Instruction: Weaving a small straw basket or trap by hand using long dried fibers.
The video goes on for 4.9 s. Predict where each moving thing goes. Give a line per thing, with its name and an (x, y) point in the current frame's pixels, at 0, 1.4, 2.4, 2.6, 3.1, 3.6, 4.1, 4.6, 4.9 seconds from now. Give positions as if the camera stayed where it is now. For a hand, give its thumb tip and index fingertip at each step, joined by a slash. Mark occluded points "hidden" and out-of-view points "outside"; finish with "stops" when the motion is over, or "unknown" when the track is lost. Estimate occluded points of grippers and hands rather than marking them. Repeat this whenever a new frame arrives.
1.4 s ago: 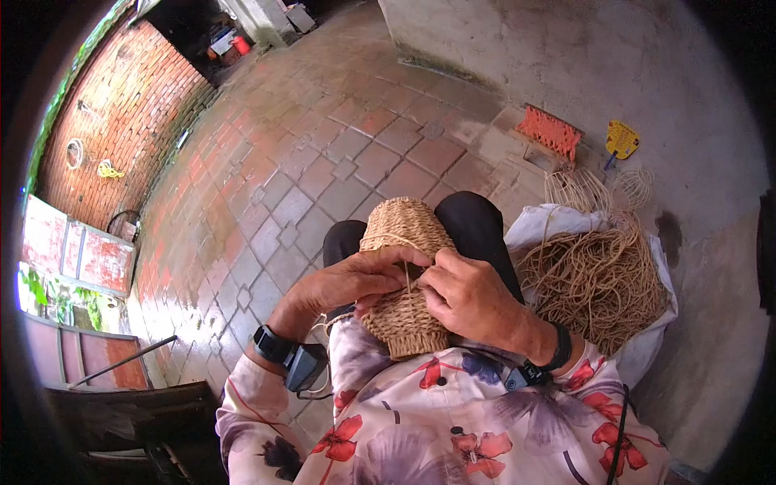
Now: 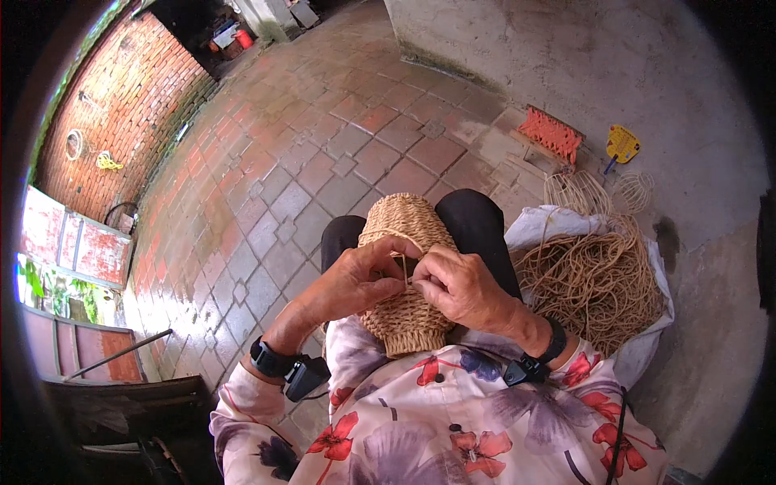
long straw weaving strand: (405, 273) (419, 270) (407, 285) (412, 285) (417, 283) (413, 284) (414, 291) (420, 289) (424, 290)
left hand: (403, 288)/(415, 254) (384, 293)/(402, 285) (387, 292)/(404, 280) (388, 292)/(405, 281) (389, 291)/(406, 284) (389, 292)/(406, 283) (389, 295)/(404, 289) (394, 294)/(404, 293) (409, 296)/(404, 292)
right hand: (419, 286)/(424, 277) (445, 273)/(433, 259) (430, 293)/(421, 279) (437, 286)/(427, 276) (441, 287)/(432, 281) (433, 290)/(427, 284) (434, 298)/(431, 289) (442, 294)/(438, 289) (453, 286)/(450, 281)

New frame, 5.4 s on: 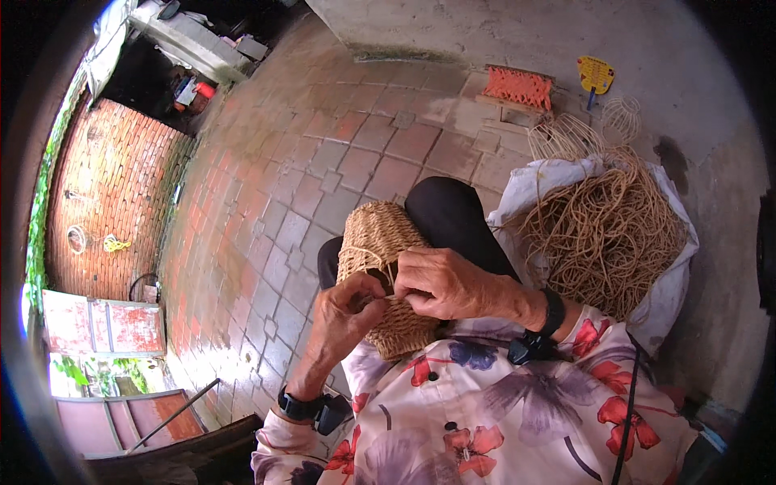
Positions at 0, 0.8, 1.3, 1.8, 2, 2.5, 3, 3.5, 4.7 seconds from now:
long straw weaving strand: (390, 296) (338, 313) (351, 317) (387, 294) (391, 292) (390, 290) (389, 293) (392, 294) (358, 307)
left hand: (380, 305)/(376, 297) (328, 292)/(328, 283) (349, 321)/(349, 319) (370, 310)/(367, 293) (378, 305)/(378, 296) (374, 303)/(375, 296) (375, 304)/(376, 296) (373, 311)/(376, 304) (353, 324)/(351, 313)
right hand: (412, 293)/(408, 290) (410, 292)/(410, 283) (418, 294)/(405, 290) (414, 292)/(408, 286) (409, 291)/(409, 284) (403, 287)/(407, 280) (400, 285)/(403, 279) (418, 289)/(408, 286) (451, 278)/(438, 278)

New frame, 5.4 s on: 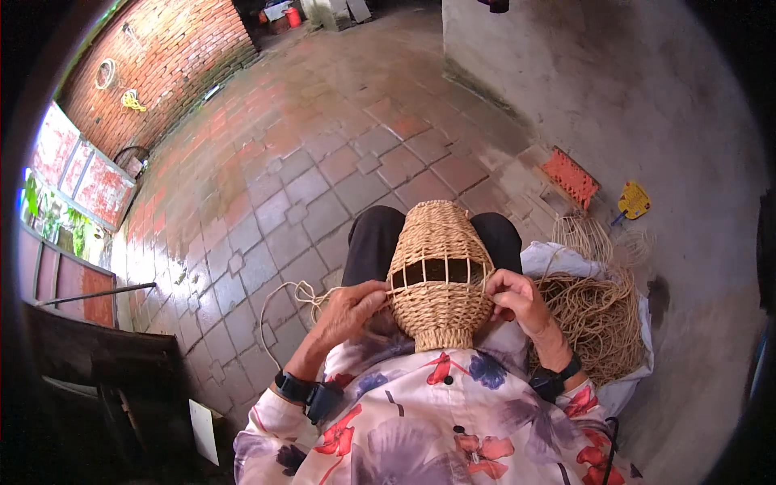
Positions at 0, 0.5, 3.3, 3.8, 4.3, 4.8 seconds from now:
long straw weaving strand: (395, 289) (353, 266) (368, 289) (397, 266) (393, 248) (342, 275)
left hand: (387, 296)/(387, 296) (409, 280)/(413, 285) (337, 309)/(352, 297) (386, 269)/(393, 270) (393, 269)/(383, 253) (309, 278)/(296, 267)
right hand: (500, 298)/(491, 296) (487, 282)/(492, 280) (456, 261)/(455, 256) (459, 263)/(460, 260) (458, 260)/(459, 257) (471, 259)/(471, 258)

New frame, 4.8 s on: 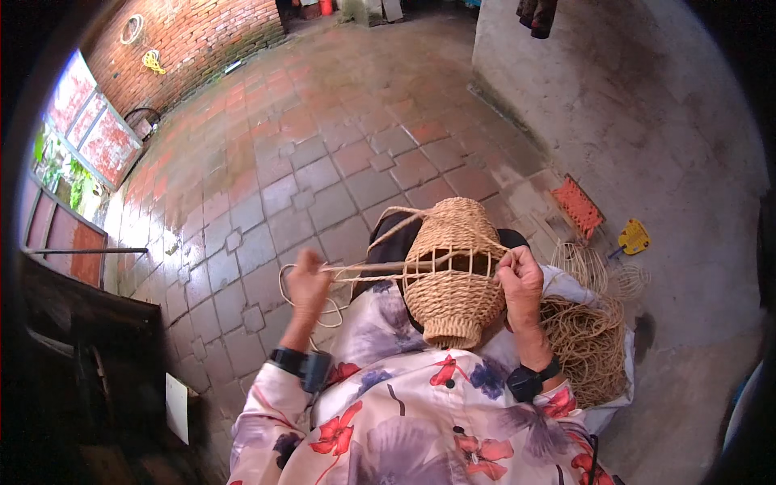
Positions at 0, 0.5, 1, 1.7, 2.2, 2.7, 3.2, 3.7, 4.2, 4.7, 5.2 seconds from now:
long straw weaving strand: (370, 267) (420, 267) (394, 257) (441, 269) (361, 270) (436, 273) (435, 258) (359, 274) (415, 253) (342, 301) (386, 284)
left hand: (330, 266)/(318, 253) (396, 257)/(395, 250) (347, 256)/(341, 253) (417, 268)/(416, 260) (270, 257)/(264, 250) (413, 276)/(409, 266) (399, 251)/(391, 249) (268, 244)/(261, 229) (372, 251)/(369, 251) (275, 283)/(267, 262) (360, 281)/(359, 273)

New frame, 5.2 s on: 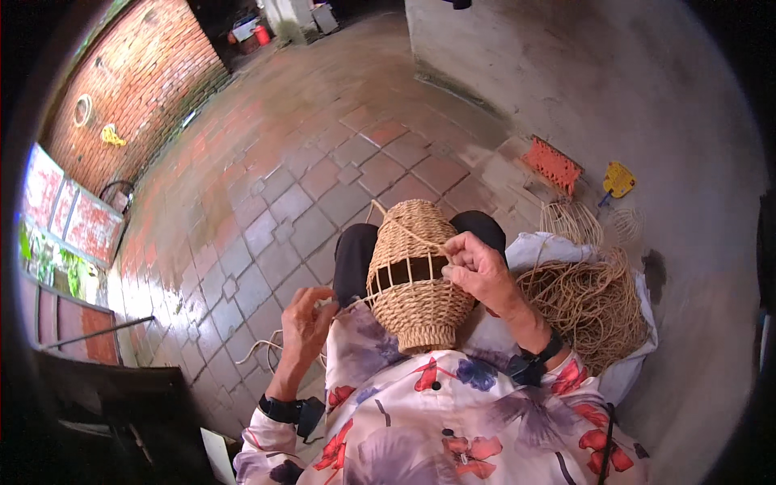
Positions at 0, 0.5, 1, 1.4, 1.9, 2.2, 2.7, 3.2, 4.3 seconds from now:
long straw weaving strand: (354, 303) (430, 245) (437, 247) (435, 254) (415, 257) (408, 264) (402, 266) (389, 269) (425, 268)
left hand: (332, 305)/(330, 298) (422, 261)/(426, 257) (418, 270)/(426, 239) (417, 279)/(420, 244) (411, 281)/(405, 248) (395, 278)/(396, 259) (371, 272)/(369, 265) (358, 289)/(359, 278) (388, 264)/(382, 249)
right hand: (448, 262)/(446, 258) (448, 272)/(450, 260) (452, 286)/(443, 283) (461, 245)/(456, 237) (439, 267)/(447, 257) (439, 267)/(443, 256) (439, 265)/(442, 258) (445, 264)/(446, 258) (447, 262)/(452, 259)

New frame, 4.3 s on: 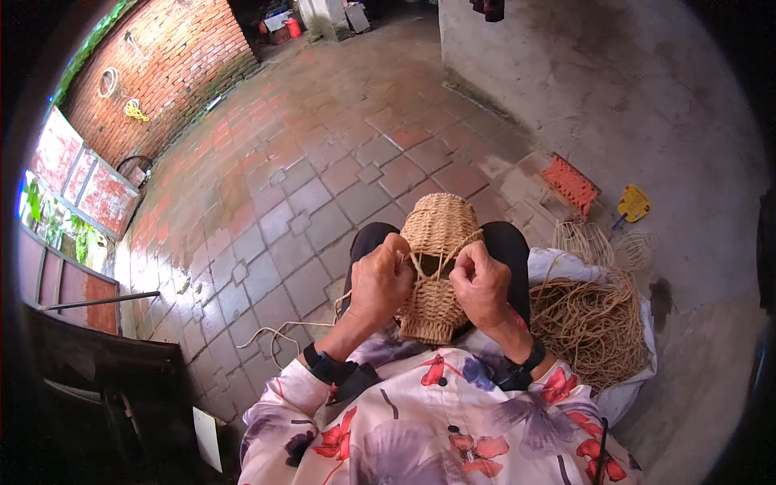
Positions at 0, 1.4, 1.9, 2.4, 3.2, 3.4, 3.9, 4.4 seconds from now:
long straw weaving strand: (439, 269) (481, 231) (532, 233) (404, 261) (404, 266) (409, 267) (418, 265) (357, 275)
left hand: (404, 261)/(399, 247) (392, 272)/(390, 262) (399, 275)/(396, 264) (374, 266)/(371, 260) (395, 264)/(395, 266) (407, 275)/(401, 269) (397, 275)/(388, 266) (323, 280)/(320, 271)
right hand: (461, 266)/(465, 262) (533, 191)/(538, 188) (658, 204)/(671, 178) (448, 271)/(461, 270) (471, 271)/(477, 276) stops

